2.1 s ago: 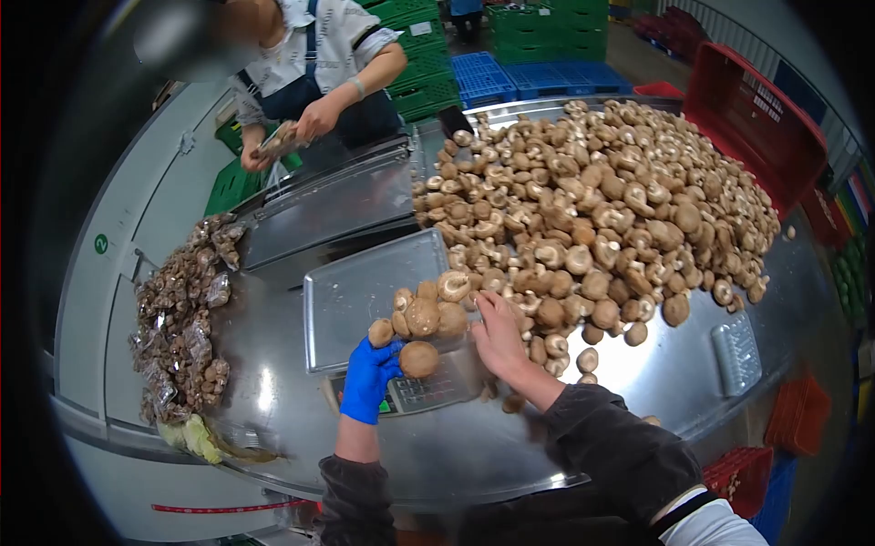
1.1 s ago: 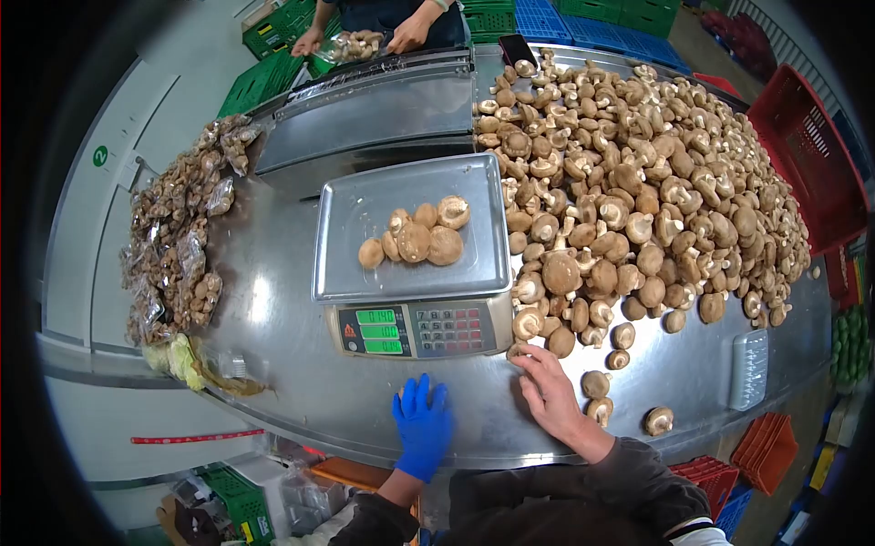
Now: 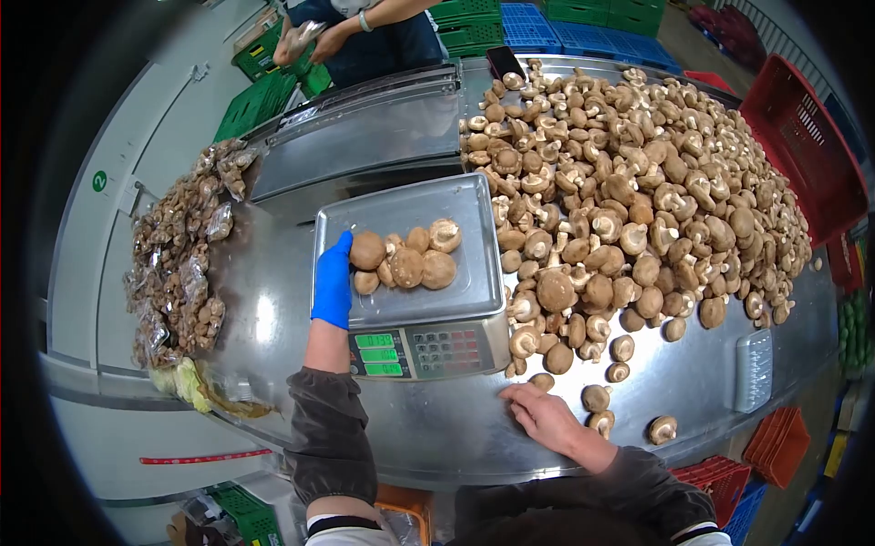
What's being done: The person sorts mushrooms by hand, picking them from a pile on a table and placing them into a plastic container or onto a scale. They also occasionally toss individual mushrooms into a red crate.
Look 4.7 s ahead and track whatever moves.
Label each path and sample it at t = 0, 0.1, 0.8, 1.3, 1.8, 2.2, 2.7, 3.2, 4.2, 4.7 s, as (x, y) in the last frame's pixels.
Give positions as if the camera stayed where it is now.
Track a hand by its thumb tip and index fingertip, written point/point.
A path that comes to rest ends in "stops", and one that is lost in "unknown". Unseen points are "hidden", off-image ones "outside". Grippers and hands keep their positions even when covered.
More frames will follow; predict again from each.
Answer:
clear plastic tray of mushrooms: hidden hidden hidden hidden (757, 361) (761, 363) (636, 453) (611, 397) (638, 369) (543, 310)
brown mushroom with white stem: (662, 430) (662, 430) (662, 430) (643, 416) (613, 425) (682, 386) stops
left hand: (344, 233)/(354, 234) (349, 241)/(356, 239) (426, 344)/(400, 306) (597, 419)/(566, 372) (628, 417)/(622, 373) (632, 396)/(640, 361) (624, 443)/(622, 425) (576, 407)/(583, 393) (598, 388)/(594, 370) (480, 333)/(476, 308)
right hand: (518, 409)/(507, 394) (523, 406)/(511, 391) (593, 375)/(603, 338) (641, 430)/(655, 401) (743, 384)/(774, 365) (744, 391)/(776, 368) (673, 465)/(634, 452) (641, 399)/(636, 381) (675, 383)/(673, 361) (599, 322)/(593, 296)

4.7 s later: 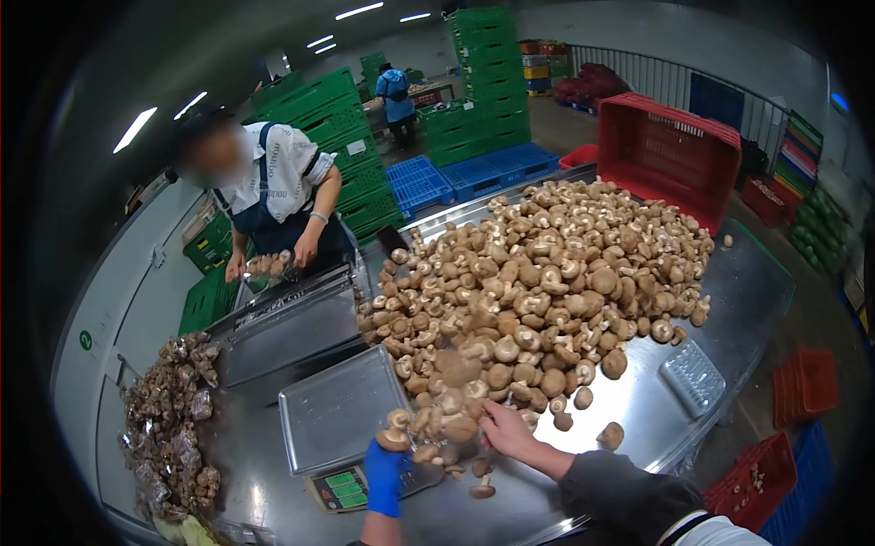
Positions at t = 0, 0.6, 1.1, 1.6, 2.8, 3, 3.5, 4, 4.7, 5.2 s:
clear plastic tray of mushrooms: (435, 423) (366, 419) (360, 419) (356, 420) (283, 333) stops
clear plastic tray of mushrooms: hidden hidden hidden hidden hidden hidden (690, 374) (691, 370) (537, 483) (537, 464)
brown mushroom with white stem: (611, 435) (611, 435) (611, 435) (611, 435) (597, 441) (559, 405) hidden hidden hidden hidden
small stemmed mushroom: (483, 487) (483, 487) (483, 487) (483, 487) (417, 502) (461, 456) hidden hidden hidden hidden
left hand: (404, 452)/(396, 436) (342, 443)/(327, 425) (332, 434)/(302, 411) (316, 420)/(316, 404) (436, 511)/(426, 497) (484, 479)/(467, 459) (536, 438)/(488, 408) (512, 452)/(469, 425) (519, 511)/(520, 503) (514, 476)/(513, 470)
right hand: (483, 418)/(474, 402) (414, 416)/(411, 393) (485, 367)/(469, 342) (345, 418)/(328, 406) (592, 444)/(593, 422) (553, 427)/(563, 397) (692, 405)/(716, 370) (689, 403)/(710, 366) (583, 485)/(577, 472) (573, 447)/(565, 443)

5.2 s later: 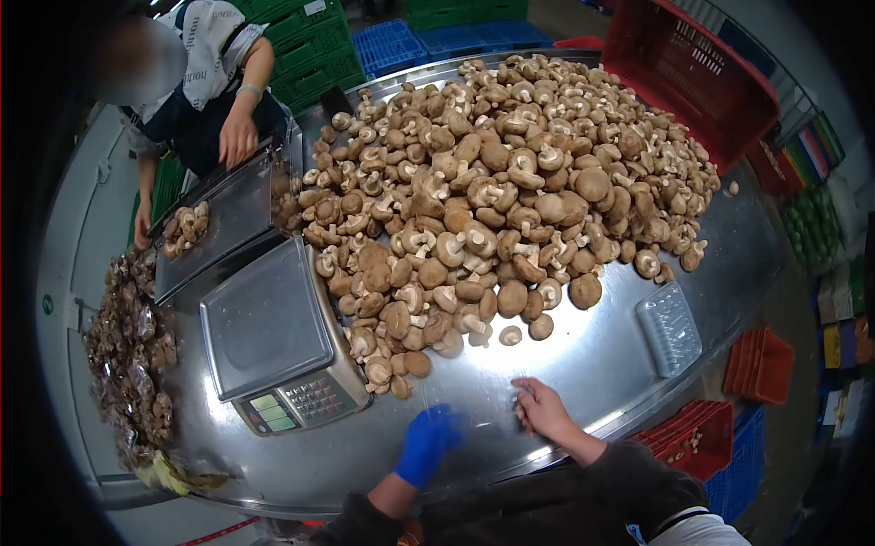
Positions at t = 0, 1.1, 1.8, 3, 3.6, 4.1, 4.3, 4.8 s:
clear plastic tray of mushrooms: (476, 400) (456, 378) (412, 346) (274, 337) (277, 337) (260, 341) (257, 338) (202, 368)
left hand: (446, 415)/(447, 403) (444, 410)/(442, 397) (381, 388)/(380, 368) (266, 376)/(251, 360) (247, 391)/(234, 376) (249, 355)/(224, 332) (291, 347)/(248, 321) (203, 414)/(186, 393)
right hand: (520, 390)/(512, 380) (525, 376)/(515, 365) (482, 357)/(477, 338) (268, 364)/(244, 339) (357, 294)/(356, 257) (303, 343)/(275, 300) (301, 350)/(276, 309) (339, 364)/(331, 316)

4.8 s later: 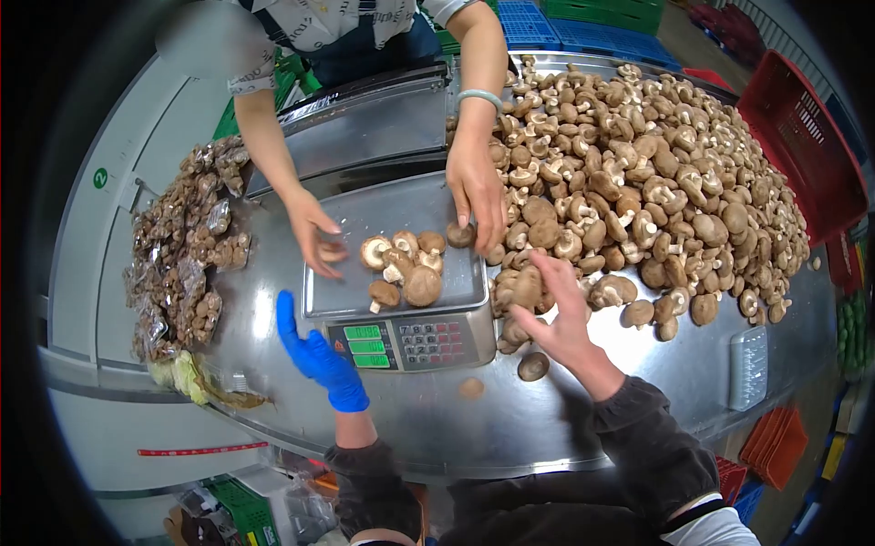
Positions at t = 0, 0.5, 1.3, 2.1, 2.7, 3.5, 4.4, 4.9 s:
clear plastic tray of mushrooms: hidden hidden hidden (747, 368) (752, 360) (567, 389) (576, 340) (511, 291)
small brown mushroom: (472, 389) (477, 390) (575, 347) (562, 369) (562, 360) (562, 360) hidden hidden
brown mushroom with pale underside: (533, 366) (575, 369) (746, 499) hidden hidden hidden hidden hidden
left hand: (308, 331)/(283, 300) (469, 400)/(452, 372) (584, 373)/(566, 336) (575, 365)/(532, 329) (582, 377)/(539, 336) (536, 412)/(540, 403) (543, 360)/(542, 342) (461, 316)/(461, 290)
right hand: (516, 310)/(530, 257) (569, 390)/(584, 350) (743, 496)/(743, 487) (740, 373)/(769, 349) (735, 379)/(765, 355) (604, 404)/(598, 388) (621, 359)/(617, 341) (571, 308)/(569, 289)

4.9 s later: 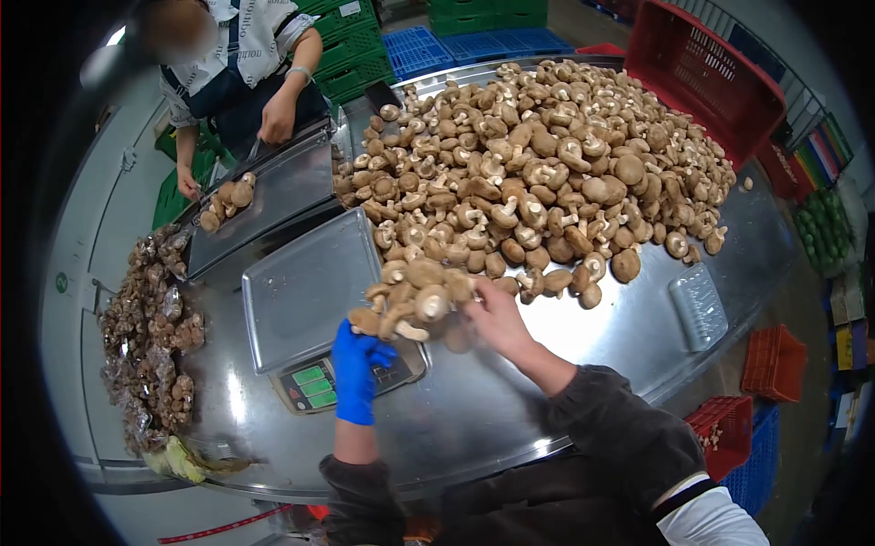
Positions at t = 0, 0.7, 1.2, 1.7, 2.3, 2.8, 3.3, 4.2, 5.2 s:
clear plastic tray of mushrooms: (410, 303) (335, 297) stops
clear plastic tray of mushrooms: hidden hidden hidden hidden hidden hidden hidden (701, 299) (571, 402)
large brown mushroom: hidden hidden (404, 236) (327, 284) (327, 284) (327, 284) hidden hidden hidden
large tan mushroom: hidden hidden hidden hidden (426, 270) (514, 287) (748, 392) hidden hidden
left hand: (374, 336)/(370, 314) (294, 344)/(288, 326) (292, 337)/(260, 313) (326, 328)/(287, 296) (412, 374)/(396, 344) (481, 385)/(471, 356) (549, 384)/(554, 359) (559, 421)/(556, 399) (548, 388)/(546, 371)
right hand: (468, 303)/(465, 287) (422, 288)/(412, 257) (407, 257)/(403, 226) (389, 273)/(381, 242) (434, 273)/(432, 262) (540, 295)/(523, 279) (750, 404)/(744, 399) (699, 328)/(725, 302) (612, 401)/(576, 410)

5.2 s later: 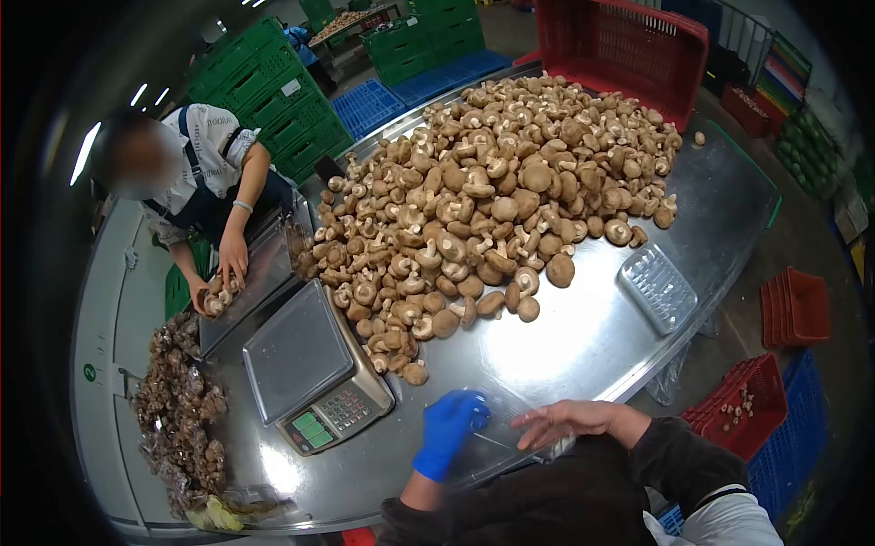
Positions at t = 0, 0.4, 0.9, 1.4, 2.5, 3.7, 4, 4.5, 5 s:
clear plastic tray of mushrooms: (503, 414) (532, 386) (504, 281) (512, 294) (332, 341) (318, 356) (308, 354) stops
left hand: (476, 403)/(476, 388) (495, 403)/(498, 394) (483, 299)/(488, 295) (479, 329)/(478, 317) (312, 378)/(304, 368) (308, 362)/(290, 340) (290, 378)/(272, 358) (354, 416)/(344, 395) (422, 342)/(380, 334)
right hand: (540, 408)/(516, 420) (559, 370)/(555, 359) (539, 265)/(534, 262) (549, 301)/(544, 290) (355, 345)/(355, 322) (324, 369)/(290, 334) (321, 364)/(306, 332) (400, 380)/(399, 374) (625, 307)/(628, 288)

